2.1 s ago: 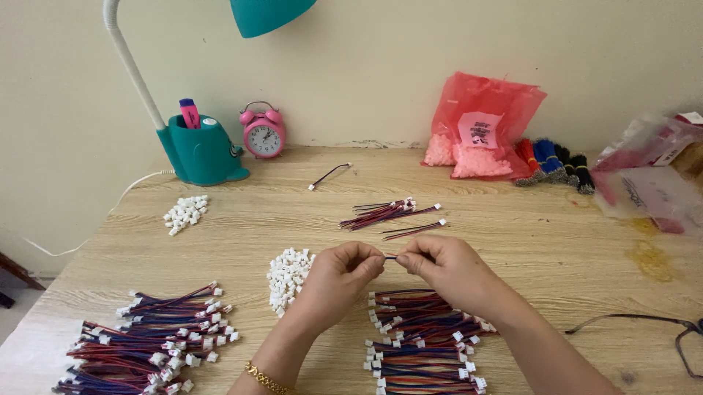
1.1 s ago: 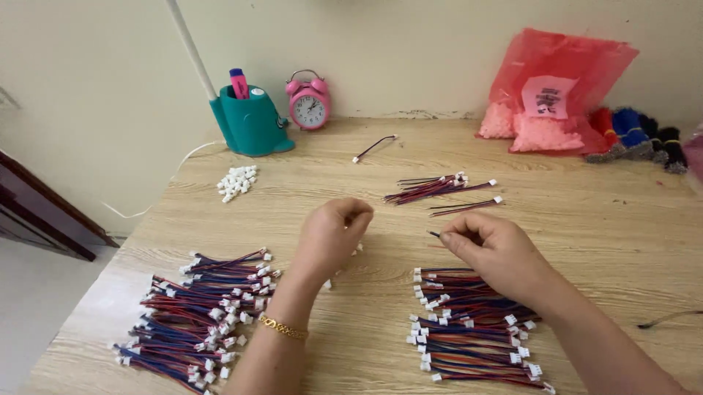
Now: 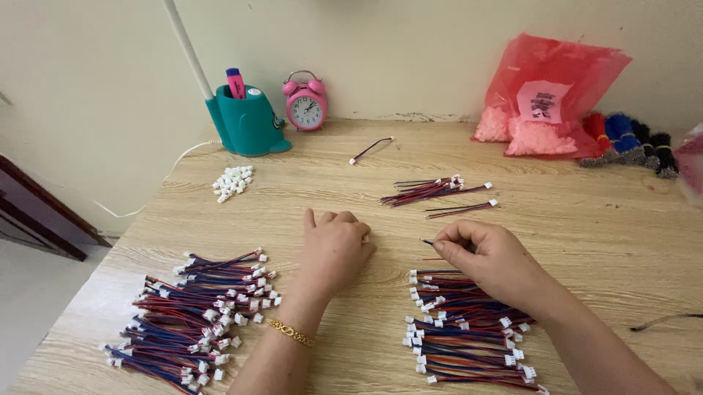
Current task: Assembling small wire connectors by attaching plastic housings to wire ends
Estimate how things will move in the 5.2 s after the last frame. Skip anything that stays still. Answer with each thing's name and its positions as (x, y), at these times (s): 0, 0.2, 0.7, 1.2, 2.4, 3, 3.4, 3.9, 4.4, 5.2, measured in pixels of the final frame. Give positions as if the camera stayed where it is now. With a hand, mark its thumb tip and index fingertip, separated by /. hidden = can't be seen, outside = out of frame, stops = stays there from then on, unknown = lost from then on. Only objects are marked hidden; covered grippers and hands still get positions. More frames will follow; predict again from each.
left hand: (369, 242)/(367, 238) (373, 245)/(374, 243) (424, 234)/(426, 221) (420, 232)/(425, 221) (417, 235)/(417, 221) (418, 238)/(424, 226) (420, 241)/(427, 229) (424, 243)/(426, 225) (427, 242)/(429, 225) (420, 238)/(418, 220)
right hand: (442, 244)/(436, 249) (441, 246)/(436, 250) (447, 245)/(441, 245) (451, 240)/(445, 242) (446, 238)/(447, 249) (450, 238)/(451, 251) (449, 241)/(450, 253) stops

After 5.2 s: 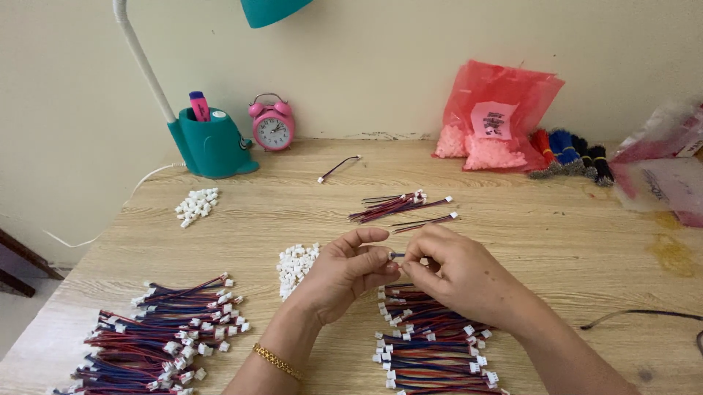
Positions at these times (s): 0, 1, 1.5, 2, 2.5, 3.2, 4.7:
red, blue and black wire lead: (406, 258) (409, 259) (408, 261) (426, 277) (438, 291) hidden hidden
red, blue and black wire lead: (425, 222) (425, 222) (425, 222) (425, 222) (430, 220) (411, 251) (401, 264)
left hand: (384, 254)/(383, 236) (385, 258)/(385, 238) (388, 258)/(386, 239) (395, 271)/(403, 266) (422, 307)/(421, 290) (407, 258)/(412, 251) (388, 267)/(389, 274)
right hand: (408, 264)/(413, 272) (412, 263)/(419, 267) (405, 258)/(409, 267) (476, 214)/(472, 210) (455, 219)/(449, 218) (414, 252)/(408, 257) (401, 269)/(399, 263)

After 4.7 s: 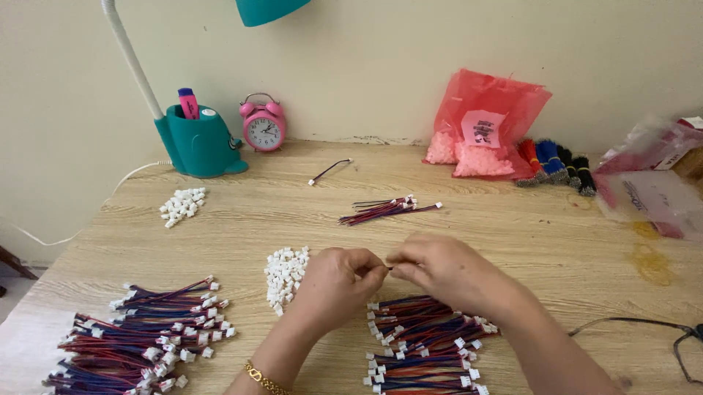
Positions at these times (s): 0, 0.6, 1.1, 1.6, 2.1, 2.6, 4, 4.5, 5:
red, blue and black wire lead: (391, 268) (396, 255) (397, 245) (390, 252) (392, 255) (389, 262) (395, 257) stops
small white plastic housing: hidden hidden hidden hidden hidden (365, 246) (376, 251) stops
left hand: (378, 271)/(378, 278) (381, 259)/(381, 256) (376, 253)/(378, 254) (340, 244)/(347, 232) (324, 267)/(324, 266) (362, 254)/(362, 242) (368, 254)/(370, 244) (372, 256)/(373, 246) (376, 254)/(375, 240)
right hand: (390, 273)/(388, 267) (395, 259)/(401, 267) (394, 248)/(390, 239) (395, 255)/(391, 250) (395, 255)/(392, 256) (392, 263)/(389, 263) (393, 253)/(396, 262) stops

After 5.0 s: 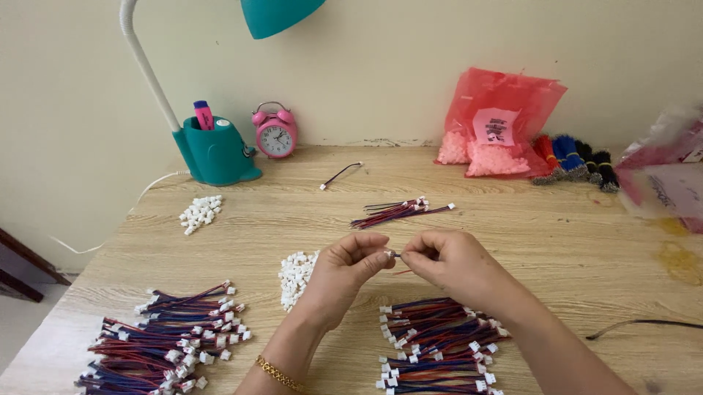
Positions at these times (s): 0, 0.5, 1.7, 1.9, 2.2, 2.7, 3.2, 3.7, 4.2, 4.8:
red, blue and black wire lead: (404, 260) (402, 265) (400, 255) (400, 255) (399, 255) (398, 255) (397, 256) (396, 253) (416, 258) (434, 286)
left hand: (387, 256)/(386, 243) (390, 261)/(389, 246) (381, 258)/(379, 238) (379, 258)/(379, 238) (378, 257)/(379, 236) (378, 259)/(379, 238) (381, 260)/(379, 241) (380, 255)/(378, 239) (384, 257)/(387, 248) (412, 292)/(412, 288)
right hand: (403, 257)/(405, 267) (402, 260)/(405, 273) (403, 260)/(411, 263) (401, 260)/(409, 263) (401, 258)/(408, 261) (401, 256)/(407, 260) (399, 256)/(405, 262) (394, 258)/(400, 260) (419, 238)/(417, 238) (452, 208)/(446, 198)

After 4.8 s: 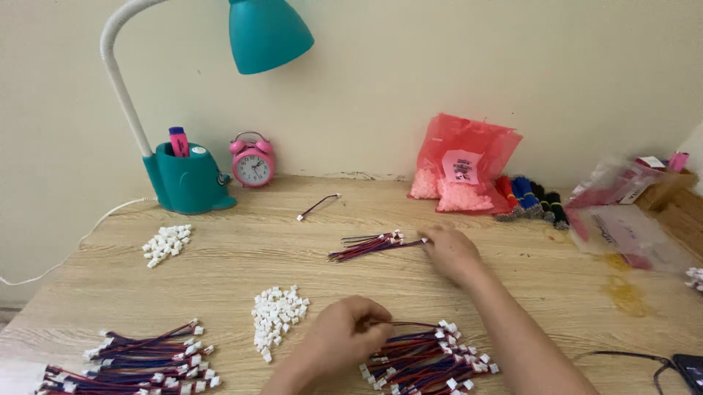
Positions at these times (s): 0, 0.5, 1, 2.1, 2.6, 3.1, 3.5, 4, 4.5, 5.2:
red, blue and black wire lead: (395, 246) (416, 274) (396, 296) (379, 297) (382, 292) (379, 307) (384, 297) stops
left hand: (392, 330)/(391, 325) (390, 319)/(395, 316) (390, 301)/(391, 288) (384, 297)/(386, 306) (348, 299)/(352, 299) (373, 305)/(375, 310) (370, 297)/(371, 296) (368, 293)/(374, 301) (368, 287)/(371, 293) (369, 290)/(369, 289)
right hand: (425, 243)/(419, 232) (442, 248)/(435, 261) (398, 276)/(405, 300) (380, 290)/(386, 303) (416, 269)/(418, 269) (381, 301)/(389, 310) (388, 293)/(399, 308) (386, 288)/(384, 289) (387, 288)/(384, 292) (385, 290)/(381, 287)

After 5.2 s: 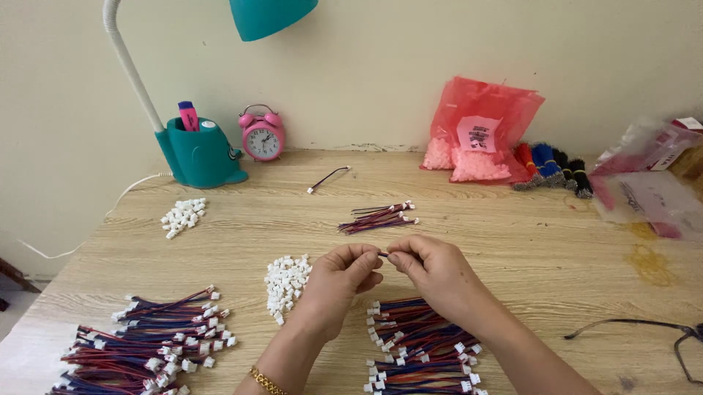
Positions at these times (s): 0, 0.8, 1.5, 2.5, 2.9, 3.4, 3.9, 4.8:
red, blue and black wire lead: (389, 255) (388, 256) (389, 254) (383, 248) (380, 240) (386, 240) (401, 270) (398, 258)
left hand: (375, 256)/(376, 255) (375, 255)/(377, 253) (374, 249)/(377, 255) (355, 240)/(357, 245) (333, 231)/(335, 235) (343, 235)/(344, 236) (399, 276)/(396, 261) (359, 261)/(358, 277)
right hand: (391, 256)/(387, 253) (389, 259)/(392, 269) (392, 251)/(395, 264) (402, 258)/(394, 252) (419, 253)/(410, 252) (423, 254)/(422, 251) (410, 277)/(406, 280) (441, 260)/(438, 267)

